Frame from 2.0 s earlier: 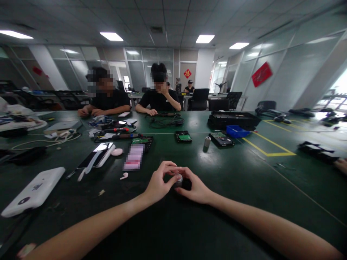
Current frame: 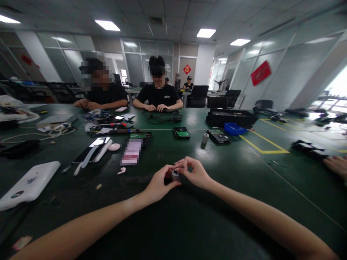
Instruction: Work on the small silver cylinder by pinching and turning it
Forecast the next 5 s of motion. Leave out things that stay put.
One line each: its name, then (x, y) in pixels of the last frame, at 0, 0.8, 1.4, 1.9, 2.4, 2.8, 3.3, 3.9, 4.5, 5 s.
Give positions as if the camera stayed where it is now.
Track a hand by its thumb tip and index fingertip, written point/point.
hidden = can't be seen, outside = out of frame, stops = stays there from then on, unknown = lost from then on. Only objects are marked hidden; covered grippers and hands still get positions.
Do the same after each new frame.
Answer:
right hand: (177, 169)/(186, 172) (182, 161)/(189, 160) (194, 153)/(201, 154) (191, 157)/(200, 159) (176, 169)/(188, 171) (185, 154)/(191, 158) (184, 159)/(194, 159) (194, 156)/(201, 157) (176, 170)/(183, 171) (178, 167)/(186, 167)

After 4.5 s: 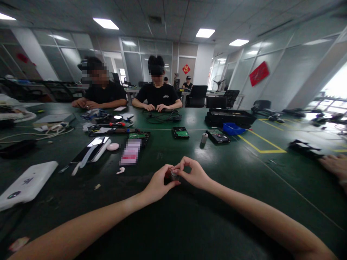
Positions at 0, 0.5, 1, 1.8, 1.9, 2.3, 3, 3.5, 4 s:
right hand: (176, 170)/(182, 171) (178, 166)/(186, 167) (194, 160)/(200, 161) (177, 171)/(182, 177) (179, 171)/(182, 176) (178, 171)/(181, 175) (177, 168)/(184, 166) (199, 164)/(205, 166) (198, 167)/(204, 170)

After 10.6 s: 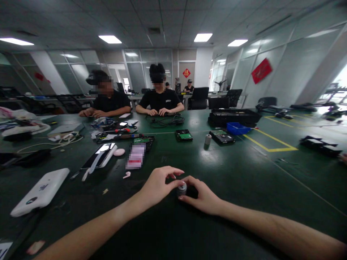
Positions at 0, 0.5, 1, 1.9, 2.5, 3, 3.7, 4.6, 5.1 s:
left hand: (184, 181)/(186, 173) (171, 165)/(172, 165) (153, 167)/(154, 163) (183, 188)/(182, 174) (186, 197)/(179, 176) (186, 198)/(180, 178) (186, 200)/(186, 184) stops
right hand: (181, 199)/(180, 187) (181, 199)/(180, 186) (181, 200)/(180, 186) (184, 198)/(181, 180) (191, 184)/(190, 174) (196, 168)/(203, 170) (199, 167)/(211, 171) (183, 180)/(193, 181) (181, 185)/(189, 182)

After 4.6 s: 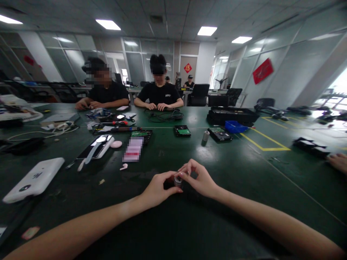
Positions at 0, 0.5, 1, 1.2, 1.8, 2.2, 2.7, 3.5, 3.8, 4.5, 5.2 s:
right hand: (181, 173)/(191, 175) (178, 178)/(186, 176) (204, 160)/(210, 160) (204, 163)/(203, 157) (179, 178)/(177, 175) (178, 180)/(172, 172) (181, 177)/(180, 165) (203, 161)/(209, 162) (190, 164)/(198, 165) (183, 166)/(190, 165) (201, 157)/(209, 158)

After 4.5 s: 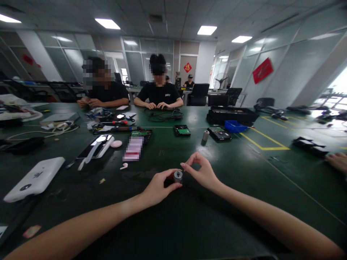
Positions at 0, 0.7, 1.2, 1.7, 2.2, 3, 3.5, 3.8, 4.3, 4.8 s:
right hand: (183, 165)/(189, 165) (201, 156)/(209, 157) (192, 161)/(201, 164) (179, 175)/(187, 178) (179, 177)/(184, 174) (197, 162)/(206, 164) (179, 175)/(190, 179) (180, 169)/(187, 169) (177, 177)/(174, 174) (201, 162)/(199, 161)

